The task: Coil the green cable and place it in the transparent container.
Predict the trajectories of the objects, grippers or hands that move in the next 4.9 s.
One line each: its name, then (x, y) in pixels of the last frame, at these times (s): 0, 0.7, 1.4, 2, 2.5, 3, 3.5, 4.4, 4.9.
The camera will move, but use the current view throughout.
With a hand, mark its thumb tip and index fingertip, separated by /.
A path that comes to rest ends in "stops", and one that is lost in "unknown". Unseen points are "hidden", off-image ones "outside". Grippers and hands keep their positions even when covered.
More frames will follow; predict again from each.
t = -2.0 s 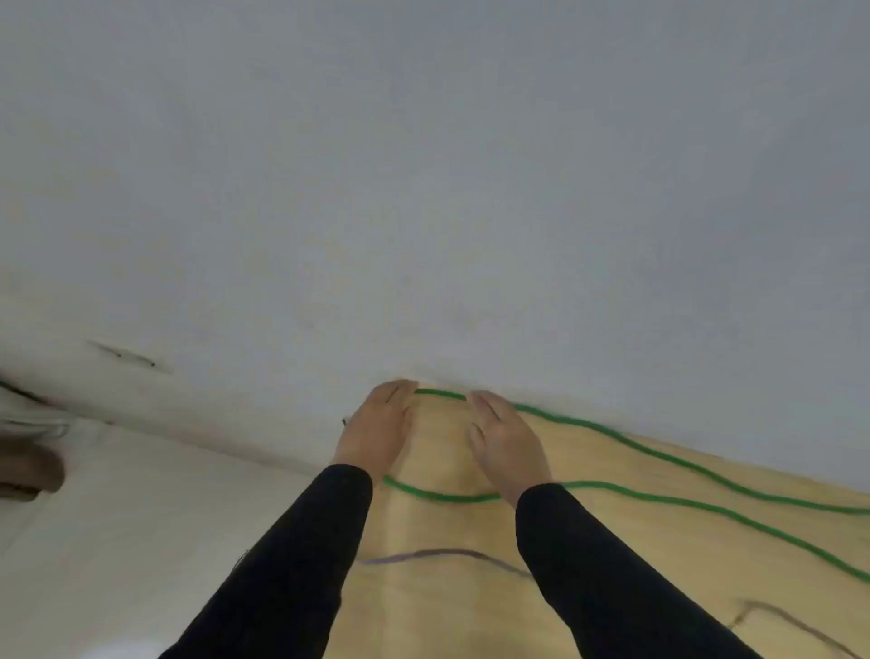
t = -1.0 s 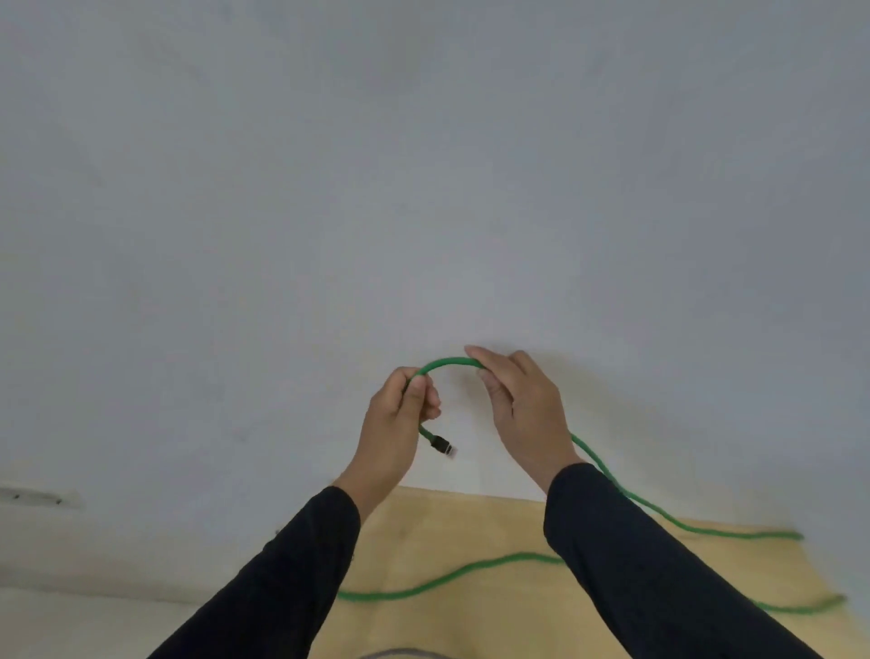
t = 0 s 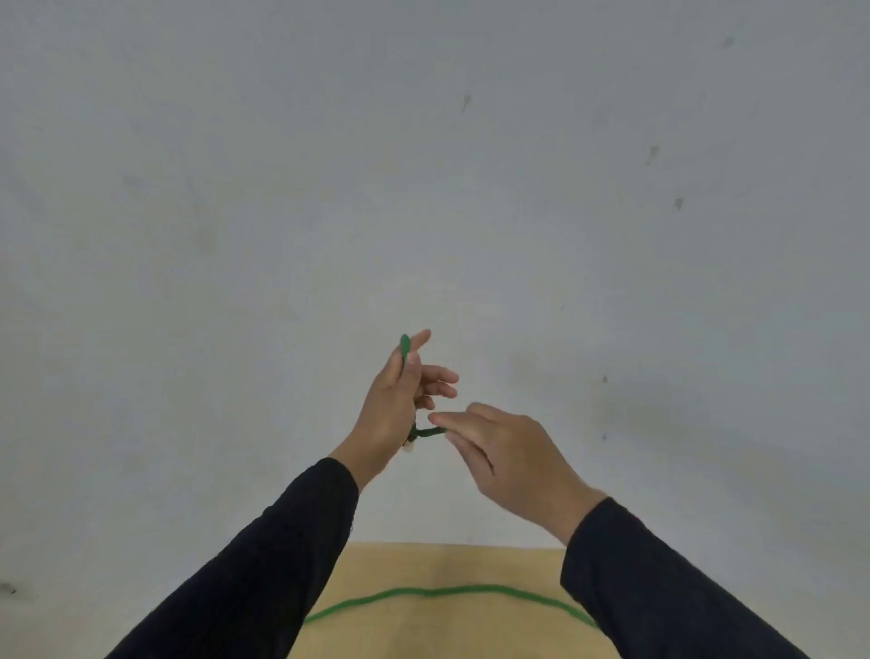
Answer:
green cable: (424, 432) (385, 331) (422, 384) (396, 394) (414, 409) (375, 409) (412, 415) (400, 437) outside
left hand: (413, 348)/(430, 330) (346, 260)/(380, 248) (378, 352)/(429, 363) (393, 384)/(415, 408) (381, 374)/(413, 384) (338, 367)/(374, 365) (364, 375)/(400, 375) (358, 409)/(374, 379) (379, 646)/(398, 613)
right hand: (449, 429)/(428, 410) (419, 411)/(406, 398) (442, 345)/(422, 345) (384, 431)/(380, 428) (415, 370)/(392, 365) (438, 400)/(414, 368) (444, 388)/(437, 366) (416, 435)/(420, 380) outside/(432, 629)

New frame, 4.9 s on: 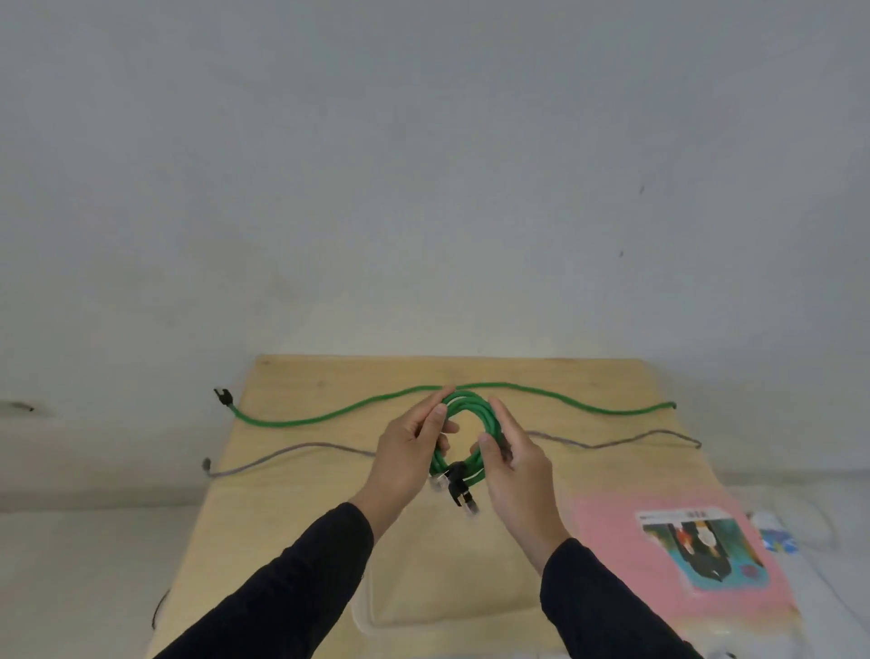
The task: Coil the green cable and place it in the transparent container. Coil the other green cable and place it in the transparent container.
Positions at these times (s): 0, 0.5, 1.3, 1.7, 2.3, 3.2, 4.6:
green cable: (466, 438) (436, 537) (430, 542) (409, 546) (409, 546) hidden hidden
green cable: (469, 386) (469, 386) (469, 386) (469, 386) (469, 386) (374, 289) (447, 135)
left hand: (442, 405)/(456, 383) (409, 509)/(422, 489) (414, 515)/(409, 490) (393, 519)/(394, 506) (251, 447)/(259, 423) (295, 267)/(314, 274) (419, 8)/outside
right hand: (481, 435)/(486, 393) (452, 529)/(446, 491) (443, 533)/(442, 501) (433, 518)/(425, 497) (320, 443)/(308, 416) (366, 266)/(352, 241) (496, 152)/(472, 133)

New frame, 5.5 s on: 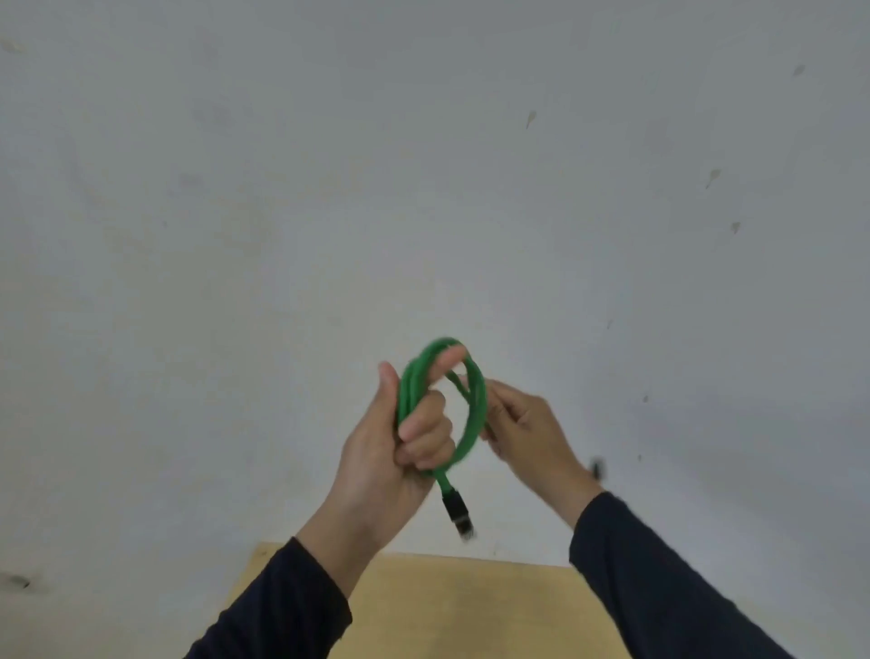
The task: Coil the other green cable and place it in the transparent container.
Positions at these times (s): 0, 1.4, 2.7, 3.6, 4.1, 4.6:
green cable: (443, 405) (444, 456) (441, 458) outside outside outside
left hand: (392, 358)/(469, 356) (410, 413)/(442, 406) (405, 414)/(431, 399) outside outside outside
right hand: (475, 388)/(448, 390) (490, 426)/(458, 396) (465, 431)/(449, 410) outside outside outside

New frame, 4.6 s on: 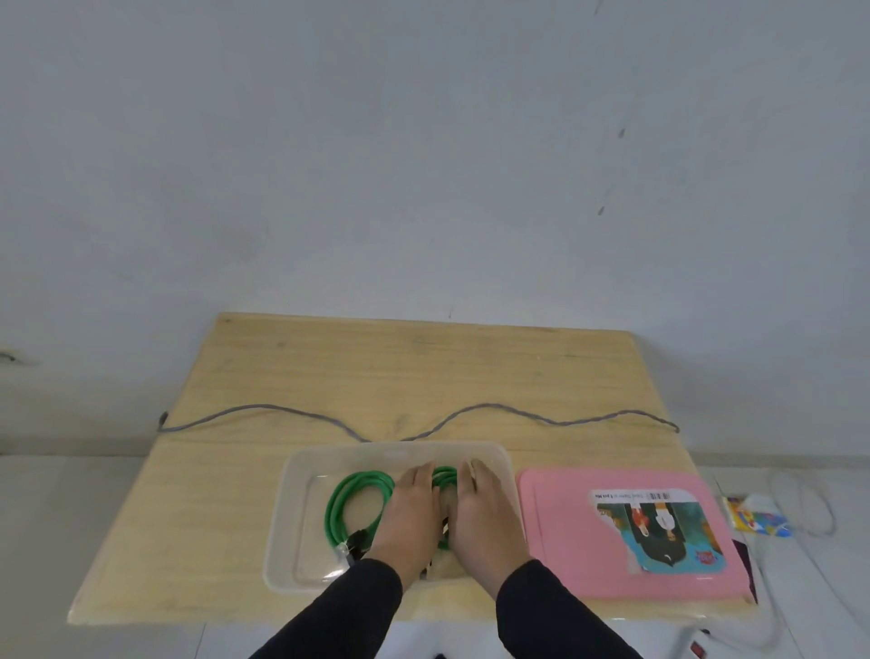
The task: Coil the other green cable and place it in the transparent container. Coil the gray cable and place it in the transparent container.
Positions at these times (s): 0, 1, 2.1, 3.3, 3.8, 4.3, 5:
green cable: (446, 503) (422, 479) hidden hidden hidden hidden hidden
gray cable: (421, 435) (342, 433) (240, 164) (319, 43) (393, 64) outside outside
left hand: (437, 485)/(436, 454) (171, 425)/(175, 413) (208, 180)/(222, 177) outside (389, 106)/(454, 129) outside outside
right hand: (456, 500)/(466, 452) (246, 410)/(247, 380) (326, 229)/(314, 204) (375, 233)/(362, 219) (427, 54)/(416, 21) (349, 172)/(332, 146) (384, 113)/(352, 89)

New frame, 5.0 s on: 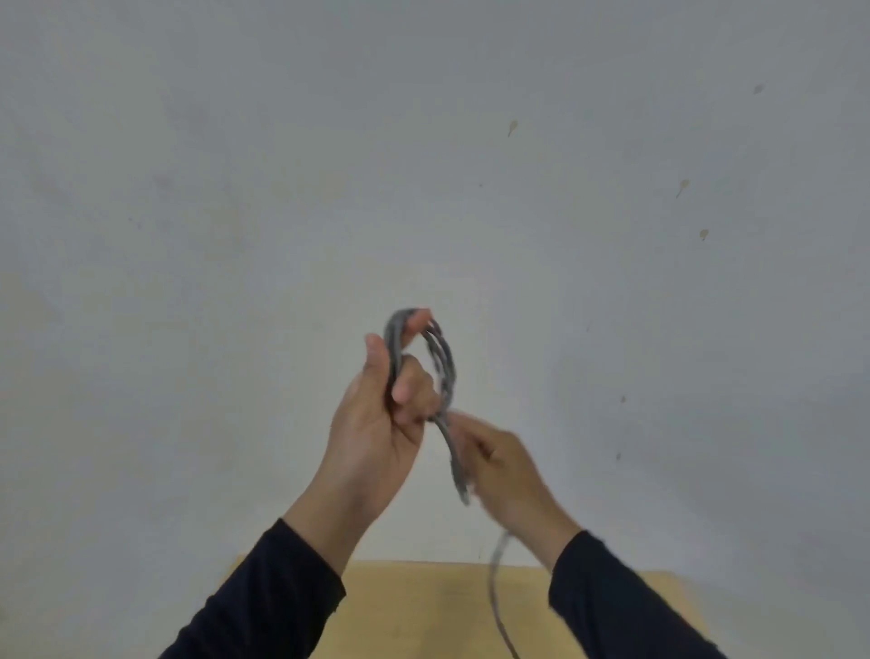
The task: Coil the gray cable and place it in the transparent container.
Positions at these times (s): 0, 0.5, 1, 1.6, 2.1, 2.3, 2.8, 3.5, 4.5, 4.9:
gray cable: (423, 364) (443, 445) (431, 368) (453, 447) (454, 456) (423, 439) (459, 470) (465, 446) (439, 443) (453, 582)
left hand: (377, 332)/(439, 317) (443, 434)/(474, 449) (390, 346)/(450, 330) (443, 431)/(454, 471) (429, 408)/(458, 396) (394, 387)/(422, 382) (428, 416)/(461, 412) (424, 407)/(456, 393) (393, 405)/(424, 392) (416, 541)/(444, 531)
right hand: (448, 427)/(423, 409) (454, 427)/(450, 405) (464, 412)/(439, 415) (448, 436)/(440, 391) (469, 407)/(442, 397) (491, 425)/(462, 396) (527, 392)/(514, 386) (464, 435)/(455, 441) (454, 443)/(449, 404) (478, 563)/(463, 522)

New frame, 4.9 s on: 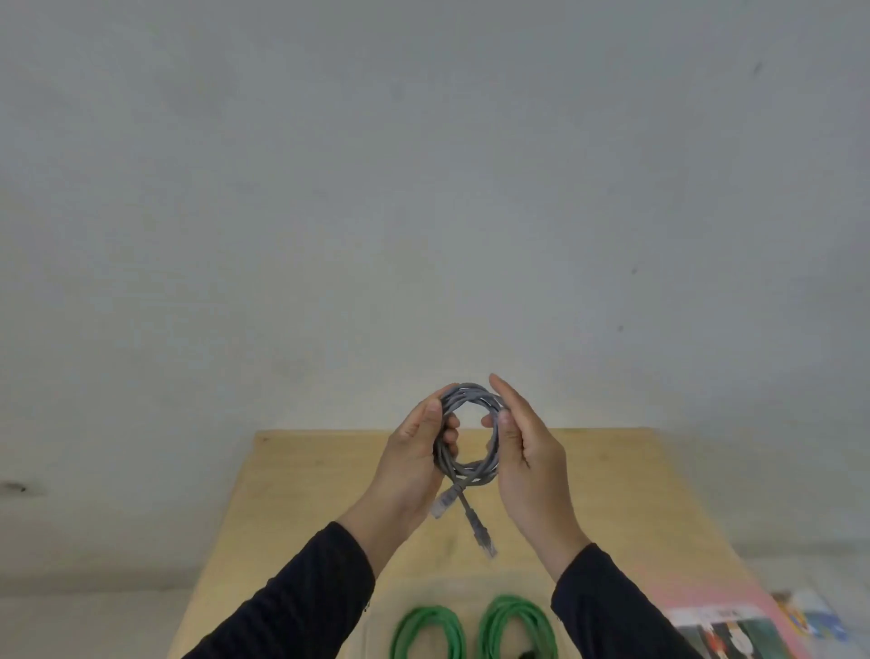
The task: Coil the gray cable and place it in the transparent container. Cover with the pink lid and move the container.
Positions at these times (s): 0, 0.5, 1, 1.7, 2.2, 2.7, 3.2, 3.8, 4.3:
gray cable: (470, 435) (498, 616) (507, 633) (500, 629) (494, 626) (479, 643) stops
pink lid with picture label: (714, 628) (714, 628) (714, 628) (714, 628) (714, 628) (714, 628) (714, 628) (721, 646) (634, 600)
left hand: (438, 399)/(464, 389) (484, 570)/(493, 567) (500, 585)/(506, 572) (472, 636)/(483, 610) (448, 615)/(463, 596) (590, 622)/(593, 594) outside/(617, 657) outside/(619, 625) (567, 637)/(530, 585)
right hand: (499, 413)/(486, 378) (529, 615)/(521, 576) (543, 642)/(539, 600) (511, 655)/(540, 598) (515, 645)/(524, 637) (622, 636)/(617, 611) outside/(782, 651) outside/(805, 630) (732, 627)/(726, 583)

